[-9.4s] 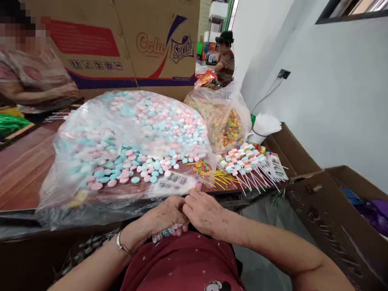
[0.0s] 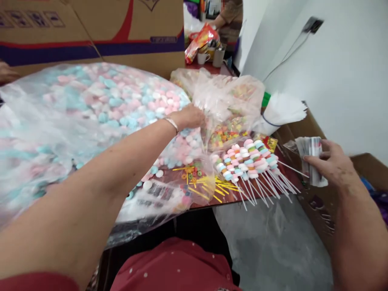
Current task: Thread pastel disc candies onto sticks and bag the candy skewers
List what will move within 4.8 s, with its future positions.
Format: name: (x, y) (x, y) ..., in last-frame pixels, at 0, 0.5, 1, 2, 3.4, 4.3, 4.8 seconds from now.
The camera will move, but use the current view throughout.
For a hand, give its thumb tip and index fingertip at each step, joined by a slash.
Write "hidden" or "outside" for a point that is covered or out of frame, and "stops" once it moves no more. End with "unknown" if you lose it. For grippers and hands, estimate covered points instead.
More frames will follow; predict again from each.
stack of printed wrappers: (312, 160) (256, 124) (203, 91) (212, 93) stops
clear printed wrapper: hidden hidden hidden hidden (153, 201) (164, 205) (172, 235)
left hand: (198, 119)/(198, 123) (200, 120)/(199, 124) (207, 122)/(206, 125) (167, 249)/(178, 244) (146, 232)/(154, 217) (151, 214)/(163, 204) (173, 231)/(171, 236)

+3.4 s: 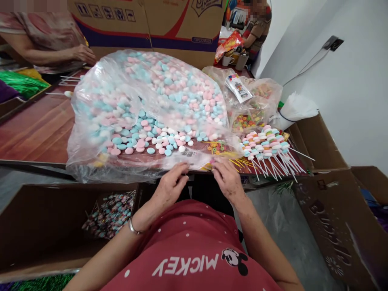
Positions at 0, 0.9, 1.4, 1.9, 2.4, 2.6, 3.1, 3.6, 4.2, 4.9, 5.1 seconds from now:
clear printed wrapper: (193, 158) (201, 161) (211, 177) (213, 188) (212, 200) (218, 199) (211, 191) (215, 188) (210, 182) (183, 163) (182, 163)
pastel candy skewer: hidden hidden hidden hidden hidden hidden hidden hidden (258, 152) (229, 145) (223, 147)
left hand: (186, 177)/(191, 170) (198, 160)/(205, 156) (212, 174)/(207, 180) (211, 186)/(209, 192) (218, 192)/(211, 198) (219, 192)/(215, 199) (214, 185)/(209, 196) (213, 187)/(210, 195) (209, 180)/(211, 186) (179, 161)/(184, 163) (177, 161)/(181, 163)
right hand: (214, 170)/(210, 168) (214, 156)/(211, 161) (229, 171)/(228, 161) (221, 181)/(216, 183) (227, 187)/(222, 191) (230, 187)/(227, 195) (224, 187)/(220, 179) (226, 180)/(223, 188) (257, 162)/(253, 163) (254, 158)/(247, 156) (247, 156)/(240, 156)

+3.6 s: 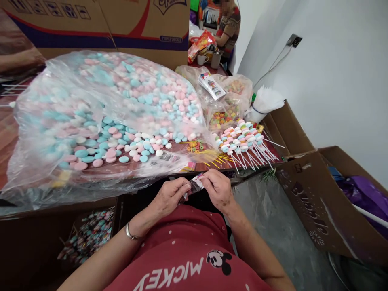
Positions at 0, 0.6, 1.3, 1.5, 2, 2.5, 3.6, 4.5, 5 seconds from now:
clear printed wrapper: (192, 187) (187, 182) (156, 167) (155, 166) (154, 170) (152, 171) (157, 180) (155, 187) (155, 187)
pastel candy skewer: hidden (235, 145) (203, 142) (197, 145) (190, 152) (188, 154) (186, 172) (181, 174) (178, 176)
left hand: (191, 186)/(189, 195) (185, 180)/(189, 186) (151, 165)/(157, 167) (149, 165)/(155, 167) (152, 166)/(155, 169) (151, 168)/(153, 174) (155, 174)/(156, 179) (160, 183)/(158, 187) (162, 183)/(160, 187)
right hand: (201, 178)/(200, 185) (235, 155)/(232, 156) (226, 152)/(220, 151) (220, 151)/(215, 151) (218, 154)/(210, 153) (217, 154)/(209, 152) (210, 162)/(205, 168) (204, 164)/(196, 165) (200, 166)/(201, 172)

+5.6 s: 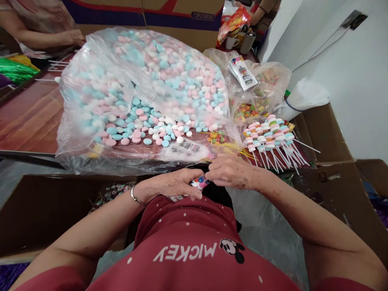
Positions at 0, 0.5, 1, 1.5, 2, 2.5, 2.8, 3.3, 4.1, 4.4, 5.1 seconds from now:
clear printed wrapper: (187, 190) (189, 189) (191, 176) (183, 188) (184, 187) (184, 195) (182, 186) (177, 170) (179, 164) (179, 164) (176, 168)
pastel candy skewer: (191, 188) (190, 188) (193, 174) (185, 187) (186, 186) (186, 194) (183, 185) (178, 168) (180, 162) (180, 162) (177, 165)
gold twist tie: hidden hidden hidden hidden hidden hidden hidden hidden (193, 149) (185, 146) (182, 146)
left hand: (204, 197)/(200, 190) (206, 166)/(208, 180) (204, 157)/(198, 166) (201, 175)/(199, 179) (201, 176)/(194, 187) (206, 186)/(199, 193) (194, 172)/(195, 180) (186, 157)/(182, 163) (190, 148)/(186, 153) (188, 149)/(186, 151) (191, 149)/(187, 151)
right hand: (210, 177)/(214, 181) (213, 157)/(201, 147) (195, 169)/(202, 168) (198, 178)/(193, 170) (203, 168)/(197, 173) (203, 181)/(208, 185) (204, 166)/(206, 171) (216, 134)/(213, 132) (195, 150)/(191, 155) (193, 151)/(188, 155) (187, 157)/(182, 155)

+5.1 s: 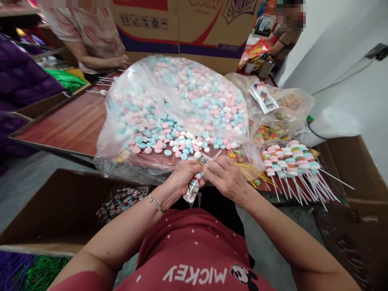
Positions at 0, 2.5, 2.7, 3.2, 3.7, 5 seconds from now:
clear printed wrapper: hidden (216, 170) (216, 170) (216, 170) (224, 171) (260, 181)
left hand: (211, 169)/(205, 170) (160, 194)/(162, 191) (203, 187)/(206, 174) (203, 157)/(203, 161) (214, 171)/(218, 170) (234, 179)/(228, 180)
right hand: (206, 176)/(201, 173) (226, 185)/(229, 192) (231, 171)/(224, 166) (224, 174)/(222, 177) (226, 167)/(224, 172) (247, 173)/(242, 174)

